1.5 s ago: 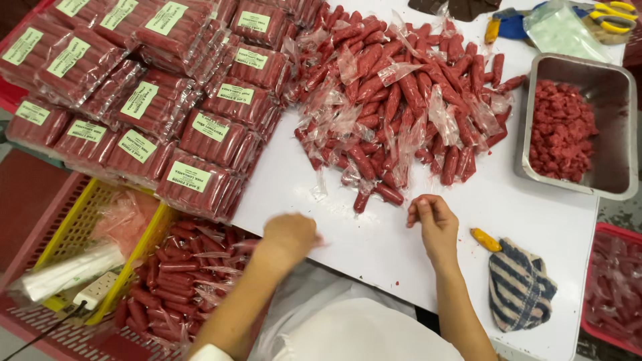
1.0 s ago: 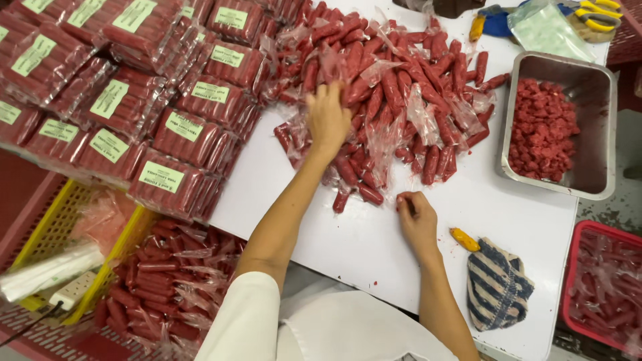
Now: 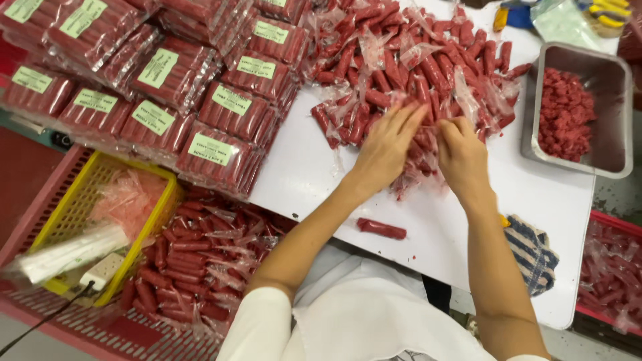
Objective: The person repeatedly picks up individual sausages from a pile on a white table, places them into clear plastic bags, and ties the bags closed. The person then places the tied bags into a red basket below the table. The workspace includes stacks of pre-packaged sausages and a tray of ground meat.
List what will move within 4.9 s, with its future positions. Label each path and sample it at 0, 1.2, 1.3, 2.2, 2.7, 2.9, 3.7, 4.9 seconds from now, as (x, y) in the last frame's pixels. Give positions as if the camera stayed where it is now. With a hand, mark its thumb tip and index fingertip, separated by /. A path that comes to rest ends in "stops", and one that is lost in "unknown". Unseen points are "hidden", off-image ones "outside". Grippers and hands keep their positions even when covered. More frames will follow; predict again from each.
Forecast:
red sausage in clear plastic wrap: hidden (450, 207) (459, 205) (436, 184) (471, 195) (461, 194) (445, 204) hidden
left hand: (405, 136)/(426, 105) (475, 194)/(473, 207) (490, 194)/(483, 206) (439, 176)/(446, 185) (460, 200)/(461, 191) (464, 202)/(463, 193) (443, 200)/(444, 201) (340, 208)/(340, 203)
right hand: (438, 131)/(438, 126) (486, 195)/(495, 193) (499, 193)/(506, 193) (548, 138)/(544, 112) (460, 206)/(465, 207) (473, 209)/(473, 209) (447, 205)/(445, 200) (402, 200)/(395, 198)

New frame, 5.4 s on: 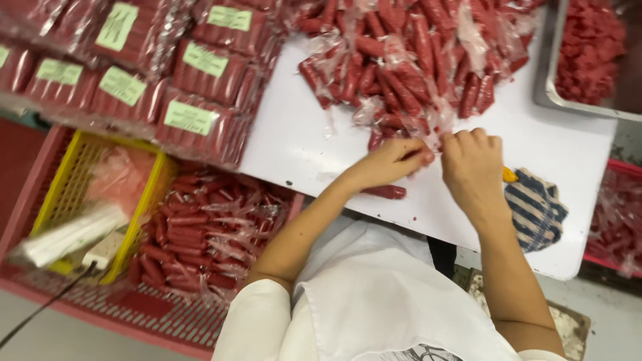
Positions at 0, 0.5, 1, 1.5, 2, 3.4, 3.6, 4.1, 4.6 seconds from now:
red sausage in clear plastic wrap: (416, 157) (412, 162) (477, 149) (467, 133) (422, 126) (436, 175) (445, 171) (434, 163) (421, 164)
left hand: (429, 155)/(428, 162) (431, 140)/(440, 152) (515, 126)/(511, 135) (509, 105)/(502, 116) (416, 129)/(419, 121) (442, 172)/(437, 169) (451, 168)/(451, 165) (436, 156)/(438, 159) (415, 155)/(425, 151)
right hand: (449, 148)/(447, 141) (474, 142)/(466, 106) (510, 131)/(523, 131) (547, 83)/(557, 85) (439, 136)/(432, 117) (454, 167)/(445, 170) (463, 175)/(466, 161) (440, 160)/(437, 152) (429, 155)/(427, 154)

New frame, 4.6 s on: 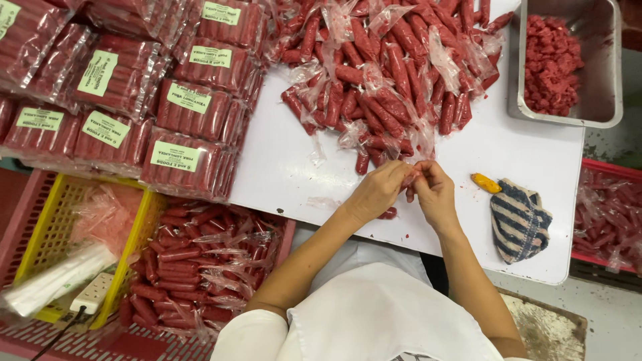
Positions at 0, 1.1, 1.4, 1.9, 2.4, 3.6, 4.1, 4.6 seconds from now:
red sausage in clear plastic wrap: (409, 180) (406, 177) (427, 178) (394, 168) (410, 168) hidden hidden hidden
red sausage in clear plastic wrap: hidden hidden hidden hidden hidden (430, 134) (388, 154) (392, 163)
left hand: (403, 175)/(412, 170) (405, 171)/(405, 169) (432, 183)/(430, 173) (394, 163)/(395, 157) (417, 172)/(419, 161) (432, 130)/(442, 133) (388, 158)/(387, 161) (378, 180)/(377, 173)
right hand: (416, 172)/(414, 171) (408, 174)/(405, 168) (429, 175)/(427, 171) (392, 167)/(389, 160) (423, 160)/(422, 163) (448, 116)/(448, 109) (433, 150)/(417, 117) (385, 186)/(385, 186)

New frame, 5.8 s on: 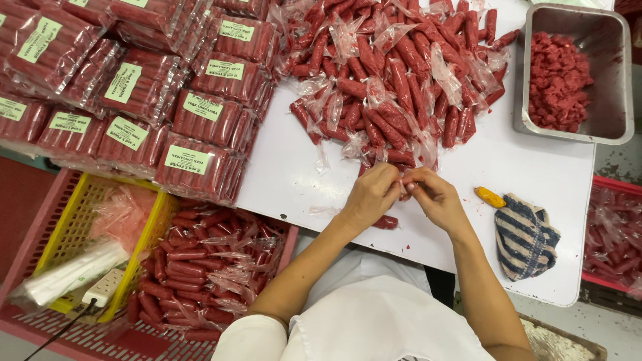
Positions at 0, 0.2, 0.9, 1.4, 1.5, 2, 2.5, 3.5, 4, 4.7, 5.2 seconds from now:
red sausage in clear plastic wrap: (381, 222) (381, 222) (381, 222) (381, 222) (381, 222) (409, 207) (439, 193) (458, 187) (435, 177) (410, 183) (418, 197)
red sausage in clear plastic wrap: (403, 186) (393, 186) (399, 182) (403, 185) (382, 174) hidden hidden hidden hidden hidden hidden
left hand: (397, 180)/(397, 183) (387, 178)/(385, 184) (397, 176)/(397, 174) (380, 185)/(386, 182) (369, 179)/(372, 177) (322, 201)/(316, 188) (441, 189)/(440, 201) (492, 161)/(477, 166) (441, 164)/(445, 174) (406, 195)/(405, 188) (414, 201)/(416, 195)
right hand: (406, 187)/(402, 183) (393, 183)/(389, 174) (418, 178)/(413, 161) (403, 180)/(397, 175) (382, 168)/(378, 166) (367, 207)/(370, 200) (473, 165)/(469, 165) (496, 164)/(500, 163) (580, 104)/(573, 67) (411, 207)/(410, 205) (428, 199)/(414, 190)

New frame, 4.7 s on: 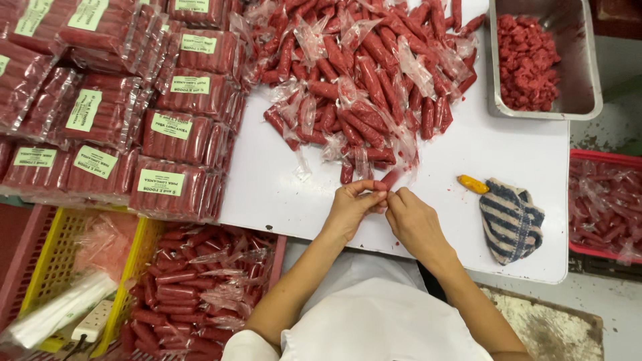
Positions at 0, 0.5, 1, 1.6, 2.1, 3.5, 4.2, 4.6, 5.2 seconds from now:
red sausage in clear plastic wrap: (389, 180) (397, 194) (402, 191) (354, 191) (332, 141) hidden hidden hidden hidden
red sausage in clear plastic wrap: hidden hidden hidden hidden hidden (364, 191) (444, 150) (423, 178) (424, 159)
left hand: (385, 194)/(384, 187) (394, 199)/(396, 193) (396, 190)/(394, 190) (350, 186)/(352, 194) (339, 169)/(343, 167) (371, 165)/(383, 167) (446, 149)/(449, 157) (445, 148)/(433, 157) (431, 157)/(438, 159)
right hand: (392, 205)/(390, 203) (407, 195)/(393, 188) (410, 191)/(409, 180) (363, 187)/(359, 184) (347, 149)/(347, 151) (405, 131)/(390, 126) (450, 153)/(465, 161) (470, 125)/(473, 121) (467, 155)/(450, 132)

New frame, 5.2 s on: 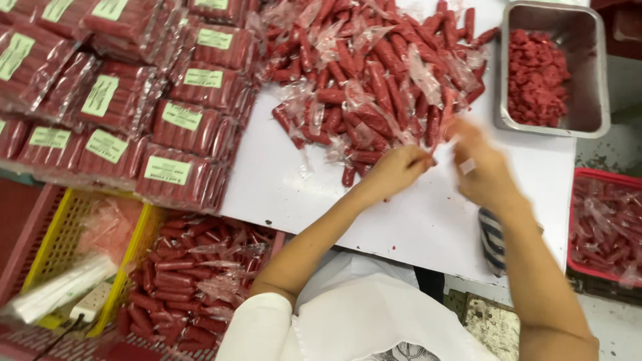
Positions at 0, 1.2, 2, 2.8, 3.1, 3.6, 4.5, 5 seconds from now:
red sausage in clear plastic wrap: (421, 162) (391, 189) (370, 206) (396, 197) hidden hidden hidden hidden
red sausage in clear plastic wrap: hidden hidden hidden hidden hidden hidden (408, 175) (394, 193)
left hand: (428, 161)/(436, 164) (389, 193)/(389, 190) (369, 189)/(373, 193) (398, 195)/(401, 197) (264, 233)/(259, 241) (365, 153)/(371, 149) (431, 153)/(436, 161) (414, 173)/(414, 188)
right hand: (463, 161)/(447, 136) (397, 187)/(396, 182) (379, 192)/(376, 186) (427, 164)/(427, 165) (507, 98)/(513, 109) (479, 165)/(478, 163) (440, 141)/(436, 139) (423, 139)/(420, 143)

